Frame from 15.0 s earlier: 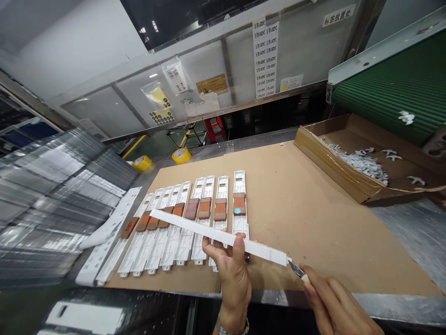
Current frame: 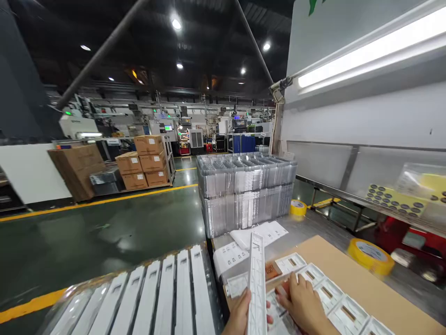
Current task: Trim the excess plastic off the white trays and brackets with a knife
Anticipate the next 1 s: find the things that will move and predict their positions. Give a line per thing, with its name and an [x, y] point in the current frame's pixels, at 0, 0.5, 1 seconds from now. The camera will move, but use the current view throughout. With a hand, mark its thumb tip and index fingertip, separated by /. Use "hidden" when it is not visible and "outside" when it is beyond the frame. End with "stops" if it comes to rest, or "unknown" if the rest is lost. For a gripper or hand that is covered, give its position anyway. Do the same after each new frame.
long white plastic tray: [257, 290] [261, 301] [265, 314]

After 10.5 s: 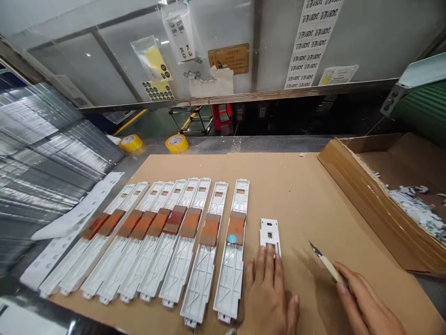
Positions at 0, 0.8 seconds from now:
small white slotted bracket: [270, 244] [277, 266]
left hand: [299, 301]/[282, 257] [285, 302]/[288, 287]

